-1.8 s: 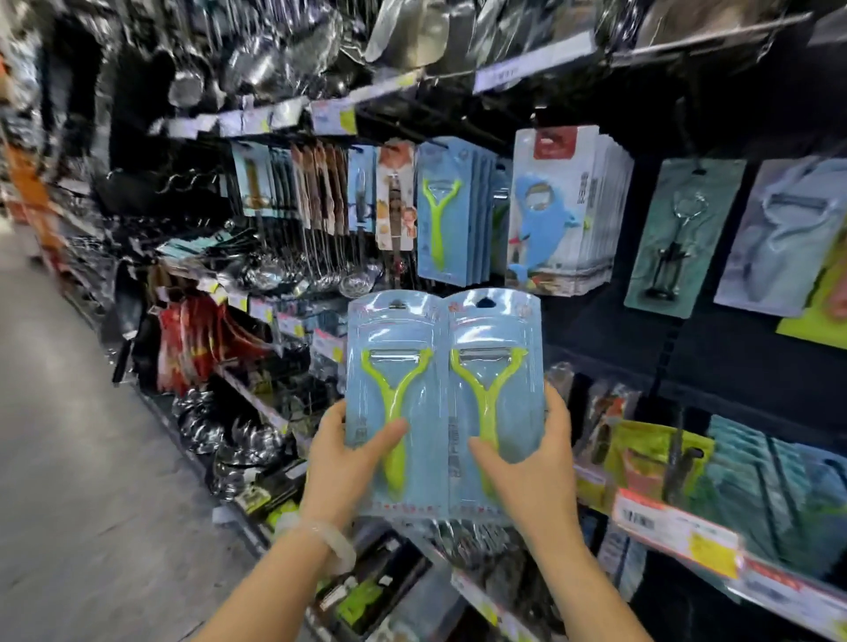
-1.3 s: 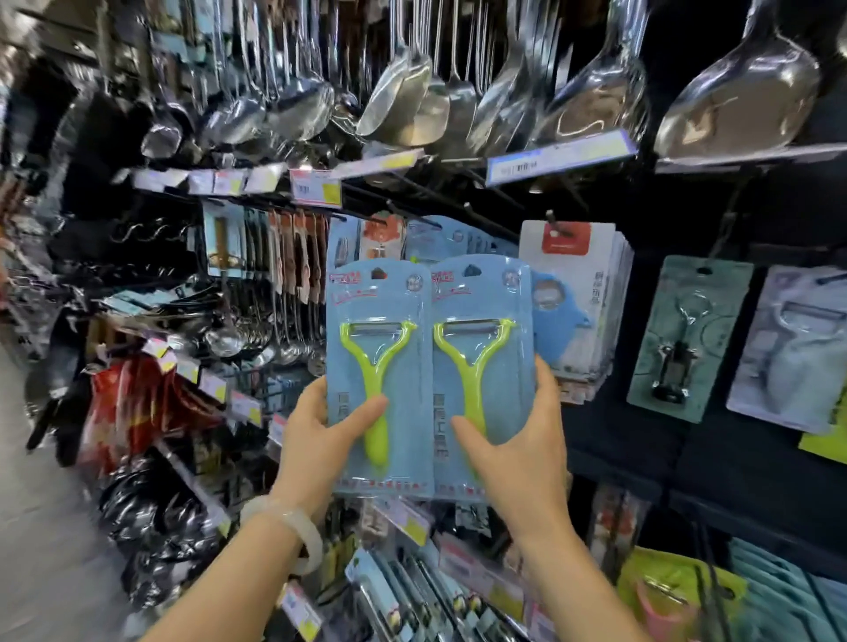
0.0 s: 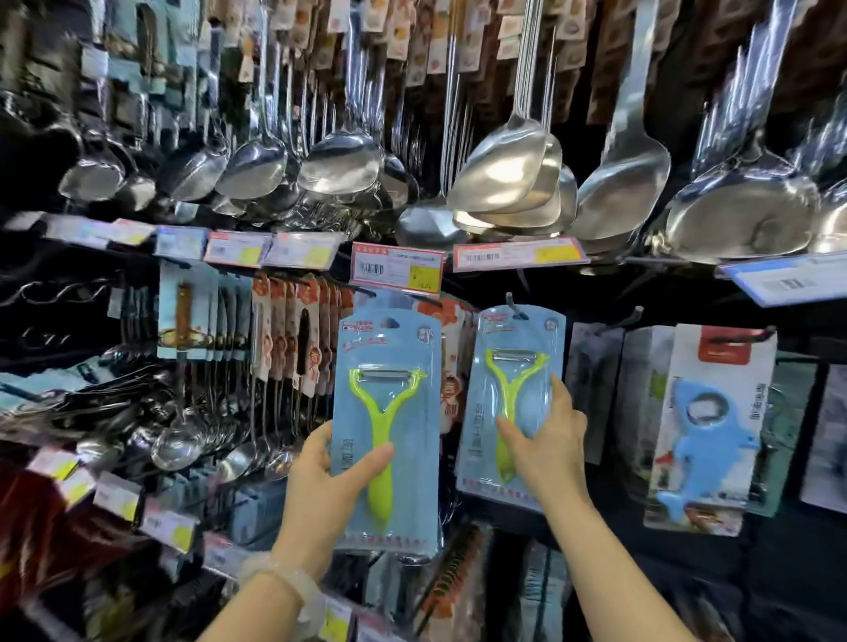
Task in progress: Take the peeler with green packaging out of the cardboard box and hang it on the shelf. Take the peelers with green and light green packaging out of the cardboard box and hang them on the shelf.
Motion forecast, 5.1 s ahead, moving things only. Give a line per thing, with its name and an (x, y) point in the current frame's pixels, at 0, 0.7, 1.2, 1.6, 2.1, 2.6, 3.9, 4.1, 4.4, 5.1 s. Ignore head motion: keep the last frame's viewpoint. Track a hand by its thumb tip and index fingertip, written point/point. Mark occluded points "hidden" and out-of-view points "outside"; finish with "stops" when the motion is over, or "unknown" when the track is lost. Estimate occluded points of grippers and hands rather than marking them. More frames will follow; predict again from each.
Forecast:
green peeler on blue card: (386, 432) (472, 433) (508, 427) (519, 402) (502, 389) (502, 389) hidden hidden hidden hidden
green peeler on blue card: (511, 405) (532, 384) hidden hidden hidden hidden hidden hidden hidden hidden
left hand: (390, 451)/(371, 424) (448, 471)/(430, 419) (483, 427)/(442, 365) (493, 425)/(467, 369) (557, 562)/(560, 484) unknown
right hand: (499, 409)/(552, 368) (446, 479)/(524, 416) (484, 432)/(552, 377) (501, 413)/(554, 371) (565, 623)/(585, 534) unknown

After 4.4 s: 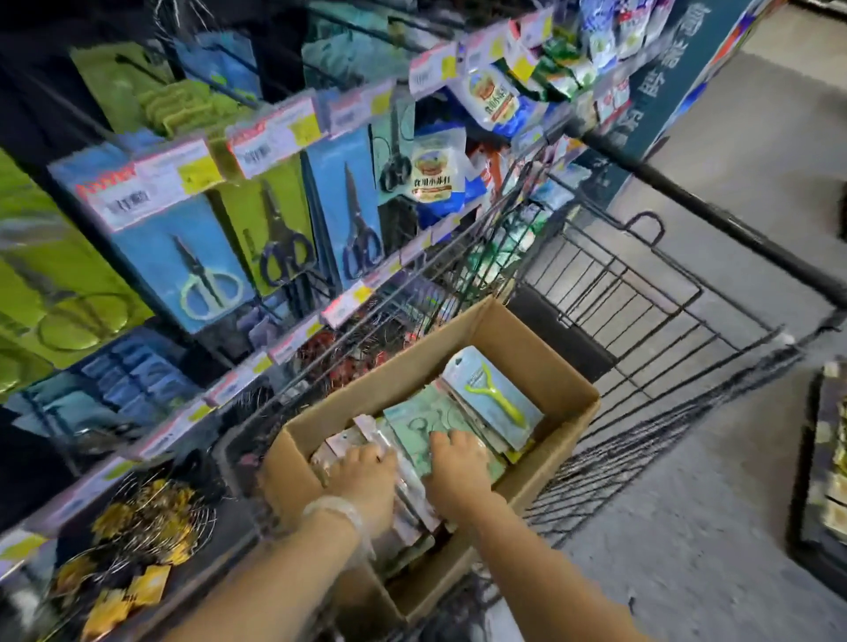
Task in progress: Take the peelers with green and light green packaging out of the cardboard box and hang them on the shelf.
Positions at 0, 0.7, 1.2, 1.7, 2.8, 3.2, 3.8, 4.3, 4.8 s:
green peeler on blue card: (492, 396) (488, 388) (469, 420) (425, 442) (430, 445) (432, 447) (431, 442) (387, 467) outside
light green peeler on white card: hidden hidden hidden hidden (490, 385) (490, 395) (476, 393) (443, 409) outside
left hand: (385, 493)/(395, 445) (453, 443)/(430, 421) (460, 448)/(432, 436) (449, 457)/(414, 441) (453, 461)/(415, 441) (455, 464)/(415, 445) (454, 460)/(413, 441) (429, 484)/(370, 462) outside
right hand: (429, 472)/(435, 437) (491, 405)/(502, 378) (475, 427)/(488, 396) (450, 417)/(451, 417) (491, 409)/(490, 389) (490, 410)/(503, 396) (472, 417)/(484, 391) (433, 440)/(435, 394) outside

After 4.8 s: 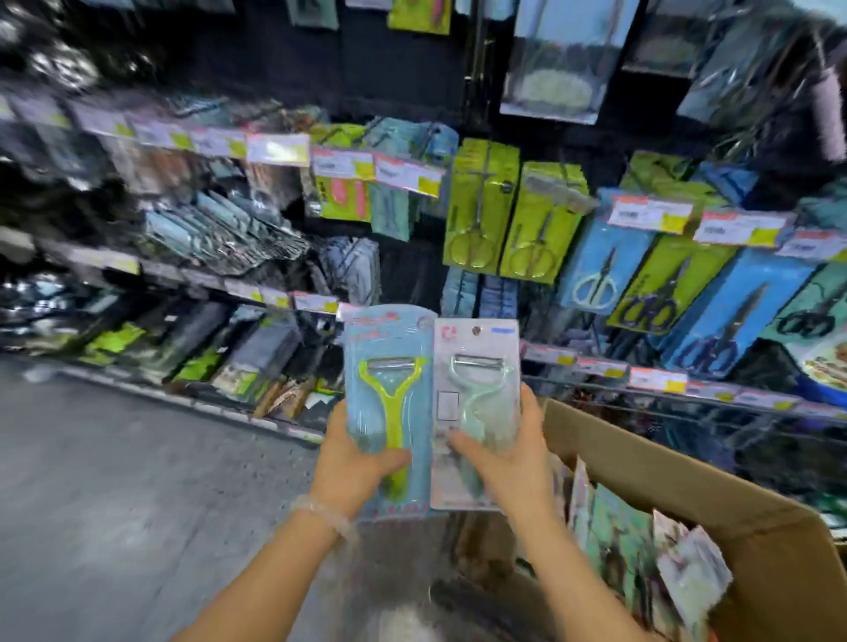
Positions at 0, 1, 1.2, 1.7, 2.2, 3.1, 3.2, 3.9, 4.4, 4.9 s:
green peeler on blue card: (390, 410) (94, 132) (120, 60) outside outside outside outside outside outside outside
light green peeler on white card: (475, 413) (277, 166) (289, 115) (301, 5) outside outside stops
left hand: (418, 462)/(383, 406) (164, 191)/(86, 110) (185, 123)/(115, 42) (182, 4)/outside outside outside outside outside outside (117, 56)/(117, 6)
right hand: (447, 438)/(495, 390) (172, 148)/(271, 83) (191, 82)/(284, 25) outside outside outside outside outside outside (136, 69)/(133, 29)

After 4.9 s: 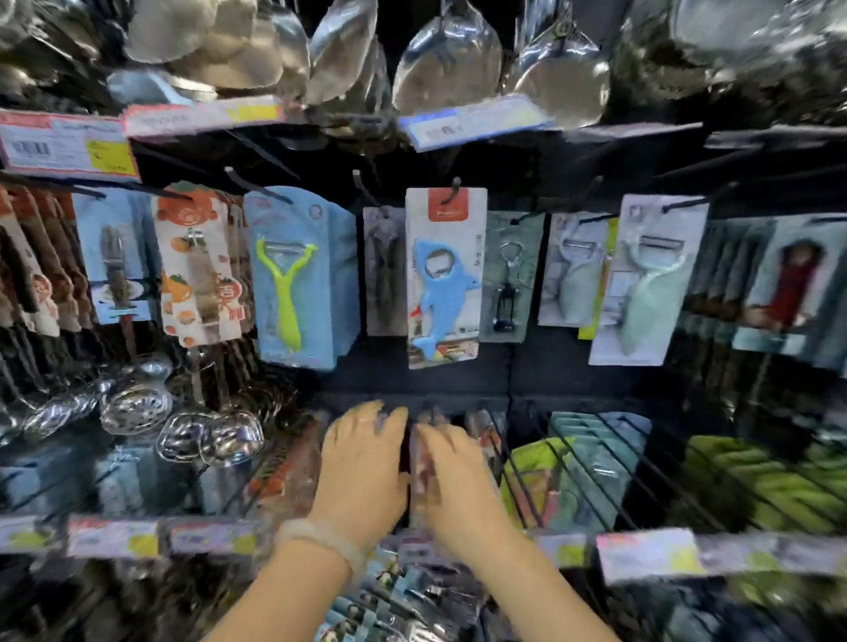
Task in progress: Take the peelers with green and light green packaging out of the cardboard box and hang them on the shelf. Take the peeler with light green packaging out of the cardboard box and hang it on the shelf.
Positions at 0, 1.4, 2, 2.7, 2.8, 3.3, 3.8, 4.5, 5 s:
left hand: (406, 460)/(402, 395) outside outside outside outside outside outside outside outside
right hand: (427, 471)/(413, 415) outside outside outside outside outside outside outside outside

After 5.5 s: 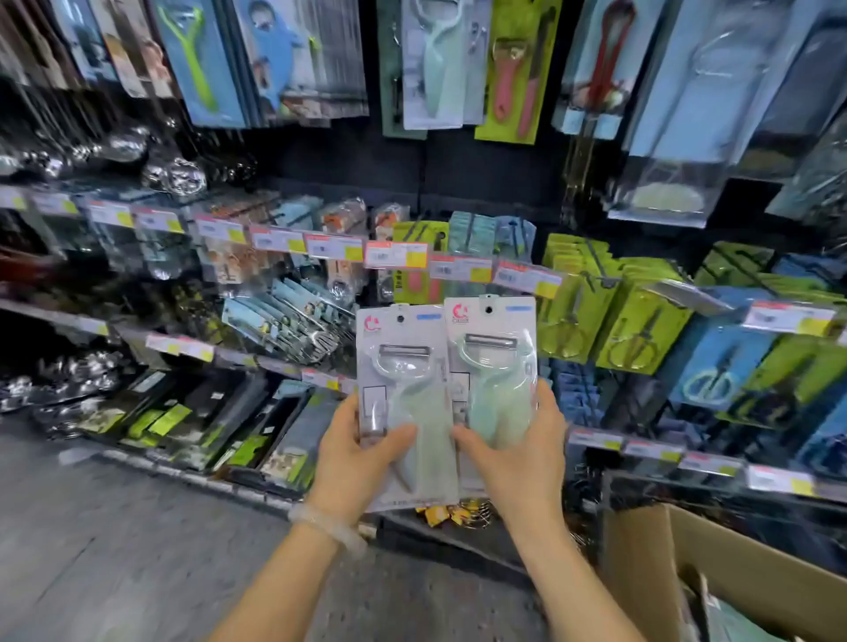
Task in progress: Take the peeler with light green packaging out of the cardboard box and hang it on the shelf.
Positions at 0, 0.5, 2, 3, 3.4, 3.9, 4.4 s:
light green peeler on white card: (406, 405) (322, 271) (330, 84) (423, 32) (427, 45) (433, 30) (433, 30)
light green peeler on white card: (492, 394) (412, 258) (421, 35) hidden hidden hidden hidden
left hand: (411, 431)/(395, 399) (336, 288)/(315, 261) (331, 98)/(315, 63) (412, 44)/outside (416, 37)/outside (426, 180)/(410, 146) (450, 331)/(476, 292)
right hand: (449, 431)/(517, 377) (370, 292)/(445, 235) (382, 49)/outside (410, 21)/outside (417, 18)/outside (437, 140)/(475, 99) (472, 331)/(492, 291)

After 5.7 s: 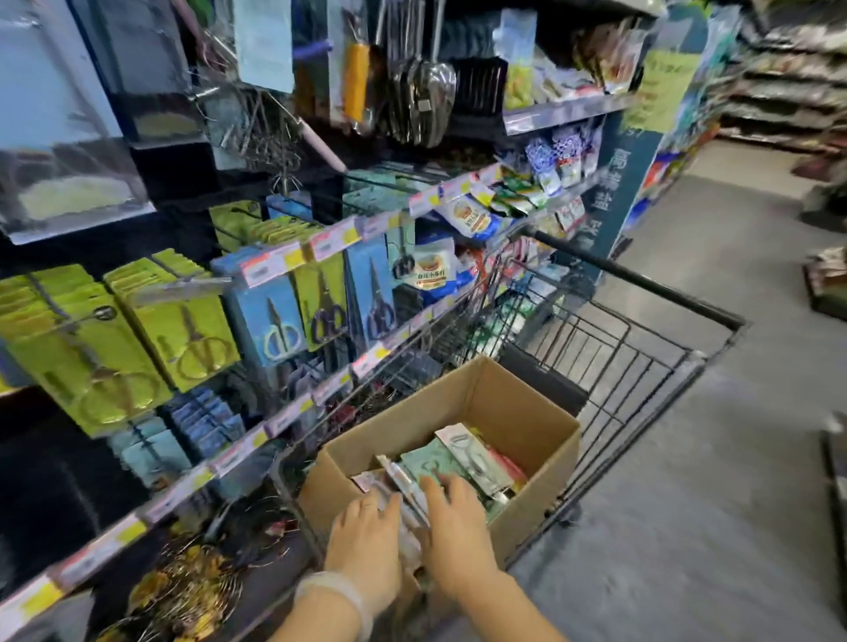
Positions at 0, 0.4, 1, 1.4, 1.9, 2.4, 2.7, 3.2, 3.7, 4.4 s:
light green peeler on white card: (474, 458) (474, 458) (474, 458) (474, 458) (469, 460) (437, 476) (423, 484) (428, 483) (417, 470) (289, 537)
light green peeler on white card: hidden hidden hidden hidden hidden (477, 434) (477, 434) (475, 451) (491, 434) (354, 472)
left hand: (400, 537)/(400, 478) (423, 510)/(425, 463) (416, 469)/(419, 437) (442, 468)/(427, 445) (439, 490)/(417, 476) (453, 466)/(440, 473) (434, 473)/(414, 474) (439, 478)/(420, 478) (428, 463)/(409, 459) (312, 538)/(273, 524)
right hand: (425, 527)/(423, 482) (436, 500)/(440, 455) (450, 451)/(456, 429) (473, 449)/(474, 431) (469, 472)/(487, 451) (448, 488)/(451, 473) (461, 454)/(464, 459) (469, 466)/(489, 447) (489, 444)/(501, 427) (354, 497)/(354, 439)

